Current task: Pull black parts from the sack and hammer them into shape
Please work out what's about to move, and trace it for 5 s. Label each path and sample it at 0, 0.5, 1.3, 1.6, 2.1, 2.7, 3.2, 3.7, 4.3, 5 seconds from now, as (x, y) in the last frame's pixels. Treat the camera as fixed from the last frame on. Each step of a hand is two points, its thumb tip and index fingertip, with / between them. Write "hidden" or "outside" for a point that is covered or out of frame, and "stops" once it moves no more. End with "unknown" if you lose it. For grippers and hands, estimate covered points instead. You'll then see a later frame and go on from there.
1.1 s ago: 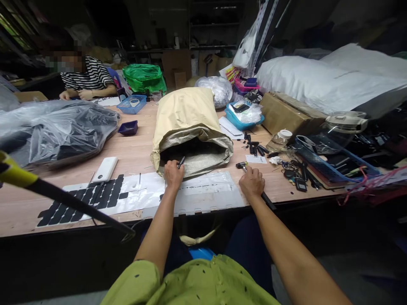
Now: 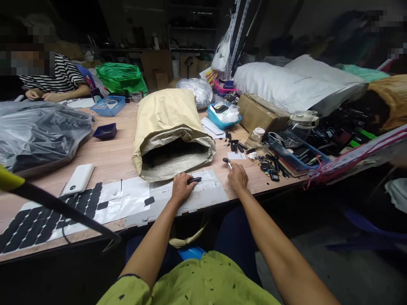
small hammer with black handle: (235, 174) (225, 181) (210, 183) (209, 183) (233, 179) (233, 180) (232, 180) (233, 179) (230, 173) (218, 190)
small black oblong part: (194, 180) (195, 179) (195, 180) (193, 180) (195, 180) (191, 216) hidden hidden hidden hidden
left hand: (194, 182)/(194, 180) (195, 181)/(196, 179) (195, 182)/(197, 180) (194, 182)/(196, 179) (195, 183)/(196, 180) (192, 216)/(193, 207) (155, 166)/(155, 163) (191, 189)/(195, 179) (196, 189)/(197, 186) (198, 188)/(200, 185)
right hand: (232, 170)/(228, 164) (219, 180)/(216, 175) (208, 182)/(202, 175) (208, 182)/(202, 175) (226, 171)/(223, 165) (225, 171)/(223, 165) (224, 171)/(224, 165) (224, 171)/(223, 165) (227, 172)/(223, 165) (218, 191)/(211, 183)

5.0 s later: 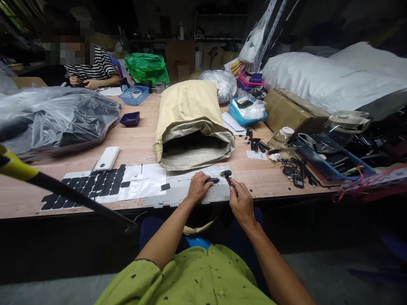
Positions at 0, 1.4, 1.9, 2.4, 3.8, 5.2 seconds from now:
small hammer with black handle: (232, 187) (248, 182) (248, 182) (247, 183) (232, 184) (249, 181)
small black oblong part: (212, 180) (214, 195) (206, 212) hidden hidden hidden
small black oblong part: hidden hidden hidden hidden (208, 179) (212, 187)
left hand: (211, 182)/(213, 180) (212, 198)/(213, 194) (206, 213)/(208, 205) (184, 144)/(180, 146) (208, 180)/(210, 179) (210, 191)/(211, 187)
right hand: (231, 187)/(225, 178) (241, 171)/(240, 165) (241, 172)/(240, 166) (239, 173)/(239, 166) (232, 182)/(226, 176) (241, 171)/(239, 165)

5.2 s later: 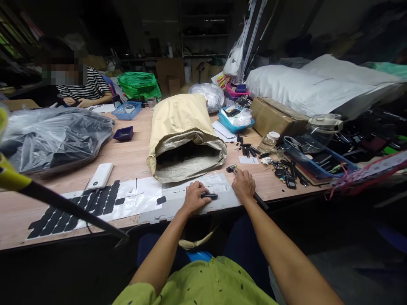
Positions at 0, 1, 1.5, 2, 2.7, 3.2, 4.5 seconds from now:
small hammer with black handle: (245, 186) (244, 187) (244, 186) (244, 186) (244, 185) (227, 191) (248, 187)
small black oblong part: hidden hidden (182, 166) (185, 167) (205, 187) (206, 188) (205, 194)
left hand: (208, 200)/(209, 195) (184, 159)/(185, 156) (185, 173)/(187, 171) (181, 168)/(187, 166) (206, 189)/(206, 186) (206, 191)/(208, 188) (207, 200)/(208, 196)
right hand: (237, 176)/(234, 171) (236, 177)/(235, 171) (235, 177)/(235, 171) (235, 177)/(234, 171) (236, 176)/(234, 170) (226, 190)/(220, 184) (240, 176)/(238, 171)

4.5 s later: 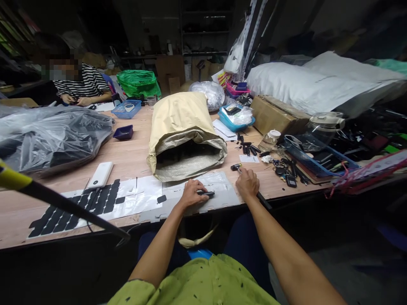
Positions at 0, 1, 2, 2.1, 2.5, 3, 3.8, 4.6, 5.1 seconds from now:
small hammer with black handle: (249, 186) (248, 186) (249, 186) (248, 186) (245, 179) (226, 192) (247, 183) (250, 186) (251, 187)
small black oblong part: hidden hidden (206, 188) (206, 186) (206, 187) (206, 186) (207, 187) (204, 221) hidden
left hand: (208, 200)/(209, 195) (181, 158)/(181, 158) (206, 191)/(207, 186) (207, 190)/(207, 186) (207, 189)/(208, 186) (208, 188)/(208, 186) (209, 189)/(209, 186) (205, 224)/(206, 218) (200, 226)/(202, 225)
right hand: (241, 175)/(239, 170) (241, 176)/(240, 171) (241, 175)/(239, 170) (240, 175)/(239, 170) (241, 177)/(238, 170) (225, 191)/(218, 184) (242, 179)/(238, 173) (242, 176)/(241, 171) (242, 177)/(241, 171)

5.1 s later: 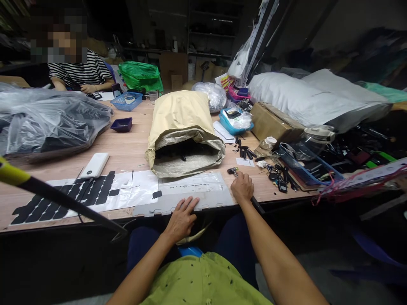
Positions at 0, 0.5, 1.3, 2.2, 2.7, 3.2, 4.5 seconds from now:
small hammer with black handle: (244, 189) (243, 188) (243, 189) (228, 182) (218, 187) (224, 183) (243, 189)
small black oblong part: (183, 158) (184, 157) (200, 178) (201, 183) (201, 183) (202, 183) (197, 218)
left hand: (192, 224)/(194, 223) (182, 163)/(188, 160) (199, 181)/(202, 178) (201, 185)/(202, 183) (203, 185)/(203, 183) (203, 186)/(203, 184) (199, 222)/(198, 216)
right hand: (237, 179)/(236, 173) (236, 179)/(235, 173) (236, 179)/(235, 173) (226, 180)/(222, 175) (215, 186)/(210, 180) (222, 182)/(217, 176) (236, 179)/(235, 173)

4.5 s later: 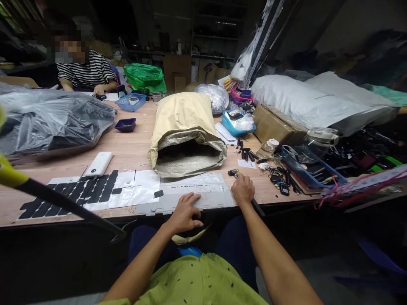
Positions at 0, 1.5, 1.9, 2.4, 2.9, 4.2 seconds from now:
small hammer with black handle: (244, 191) (243, 190) (243, 190) (236, 185) (221, 192) (245, 191)
small black oblong part: hidden (194, 177) (202, 187) (203, 187) (204, 186) (203, 201)
left hand: (200, 222)/(199, 216) (193, 180)/(195, 177) (203, 190)/(203, 187) (204, 189)/(204, 187) (204, 189)/(204, 187) (204, 208)/(204, 202)
right hand: (237, 181)/(236, 175) (236, 180)/(236, 175) (236, 181)/(235, 175) (232, 181)/(228, 177) (218, 190)/(212, 185) (237, 181)/(236, 175)

